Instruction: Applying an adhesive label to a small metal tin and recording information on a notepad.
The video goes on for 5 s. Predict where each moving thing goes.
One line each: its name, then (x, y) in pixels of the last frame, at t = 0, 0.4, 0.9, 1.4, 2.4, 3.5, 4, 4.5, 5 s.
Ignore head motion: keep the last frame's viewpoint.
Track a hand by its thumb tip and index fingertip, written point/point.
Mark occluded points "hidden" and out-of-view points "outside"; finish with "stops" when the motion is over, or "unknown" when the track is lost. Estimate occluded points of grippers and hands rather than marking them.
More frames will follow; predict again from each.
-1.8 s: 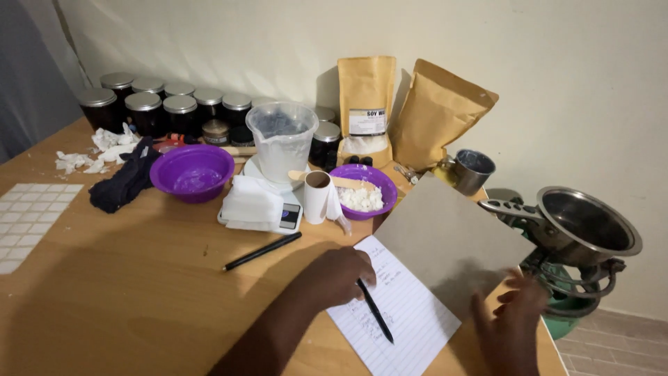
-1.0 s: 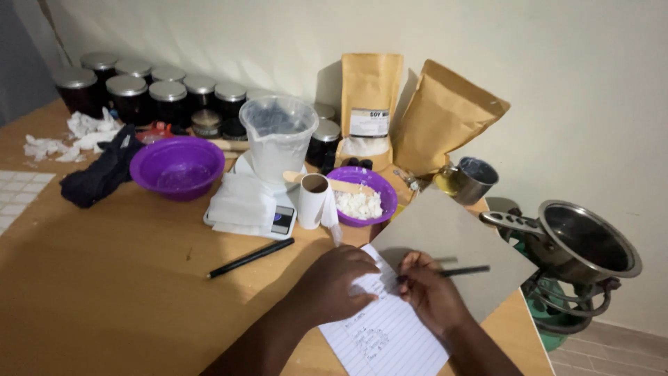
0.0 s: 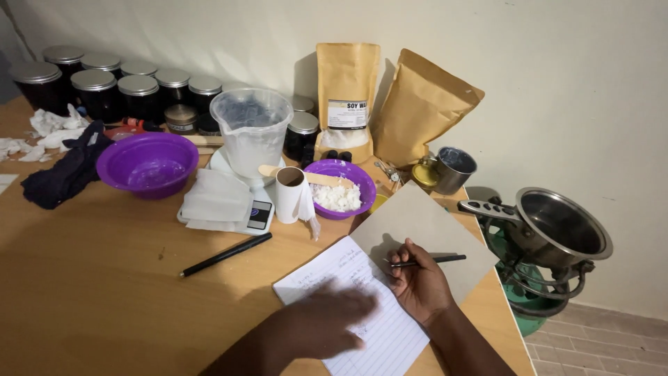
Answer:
black pen: (427, 261) (428, 260) (430, 276) (409, 279) (408, 283) (411, 283) stops
left hand: (364, 345)/(380, 299) (339, 305)/(336, 261) (348, 369)/(359, 271) stops
right hand: (405, 240)/(407, 258) (408, 239)/(410, 264) (380, 277)/(395, 280) (361, 278)/(379, 287) (363, 279)/(381, 294) (366, 279)/(381, 292) (371, 277)/(385, 290) (374, 274)/(388, 290) (377, 275)/(390, 289)

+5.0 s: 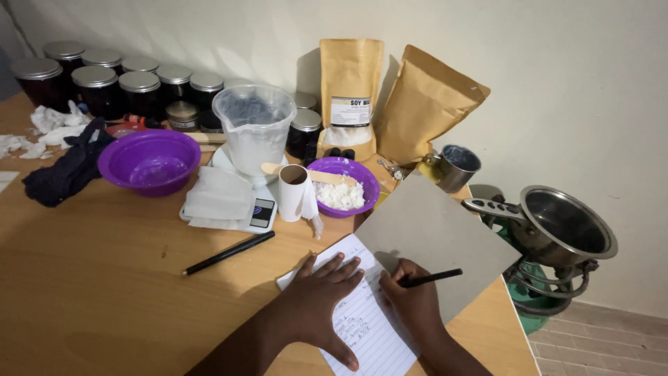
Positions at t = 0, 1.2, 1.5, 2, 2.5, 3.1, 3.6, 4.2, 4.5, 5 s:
right hand: (382, 274)/(395, 288) (366, 286)/(387, 298) (368, 284)/(388, 299) (370, 284)/(390, 299) (373, 284)/(391, 296) (375, 283)/(393, 297) (371, 284)/(391, 299) (378, 278)/(397, 294) stops

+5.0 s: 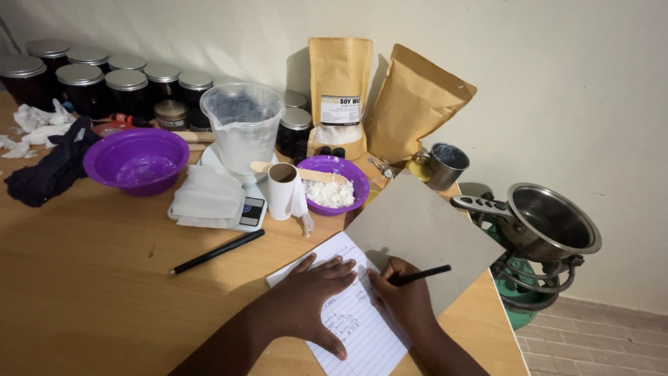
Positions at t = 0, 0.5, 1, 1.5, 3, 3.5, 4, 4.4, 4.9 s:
right hand: (368, 273)/(385, 287) (374, 273)/(389, 288) (361, 283)/(380, 285) (359, 285)/(381, 297) (367, 278)/(388, 293) (370, 279)/(387, 293) (372, 278)/(388, 293) stops

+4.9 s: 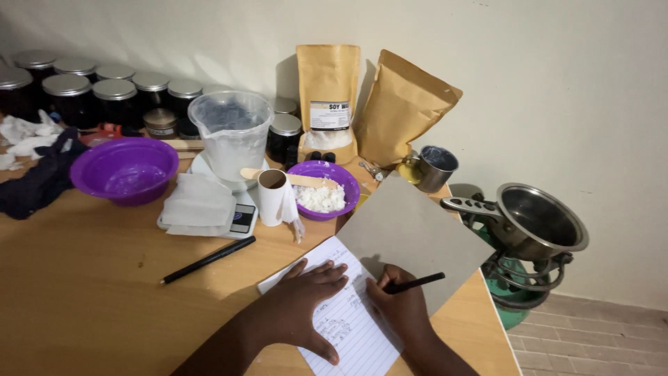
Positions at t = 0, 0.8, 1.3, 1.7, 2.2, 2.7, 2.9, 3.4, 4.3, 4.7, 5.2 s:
left hand: (334, 367)/(346, 280) (335, 367)/(346, 279) (335, 367)/(347, 281) (336, 358)/(348, 287) (337, 307)/(339, 290) (335, 361)/(347, 285) stops
right hand: (367, 282)/(383, 294) (365, 276)/(386, 291) (373, 280)/(388, 293) (365, 276)/(386, 292) (354, 300)/(373, 304) (357, 296)/(377, 305) (361, 291)/(379, 302) (361, 292)/(380, 303) (366, 288)/(385, 301) stops

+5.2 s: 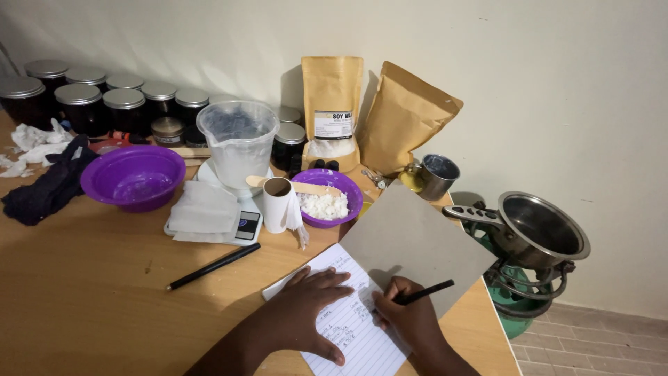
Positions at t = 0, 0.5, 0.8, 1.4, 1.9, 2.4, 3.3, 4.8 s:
black pen: (414, 297) (416, 296) (415, 296) (420, 293) (419, 294) (418, 293) (409, 310) (415, 306)
right hand: (371, 293)/(389, 307) (374, 293)/(391, 306) (374, 293)/(390, 305) (378, 289)/(395, 302) (381, 289)/(395, 301) (384, 292)/(396, 302) (362, 302)/(384, 317) (368, 300)/(387, 315)

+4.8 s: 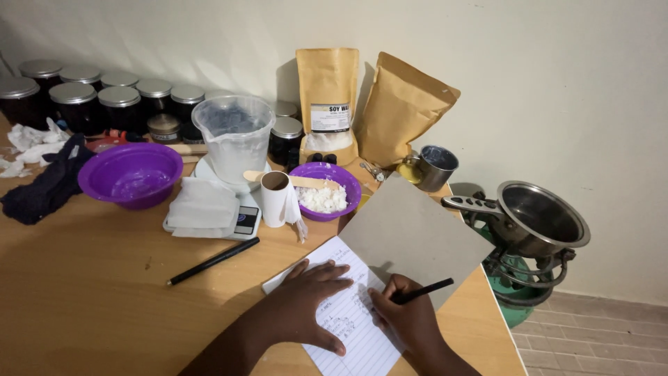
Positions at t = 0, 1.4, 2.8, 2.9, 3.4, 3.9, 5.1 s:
black pen: (414, 295) (419, 288) (444, 279) (453, 278) (430, 290) (415, 298) (415, 296)
left hand: (342, 358)/(352, 283) (340, 356)/(349, 281) (338, 293)/(343, 287) (331, 280)/(337, 282) (346, 331)/(356, 292) (336, 367)/(355, 289) (335, 366)/(355, 288)
right hand: (367, 290)/(387, 305) (373, 282)/(393, 300) (407, 272)/(413, 272) (416, 266)/(420, 277) (381, 286)/(394, 295) (366, 302)/(386, 311) (367, 301)/(387, 312)

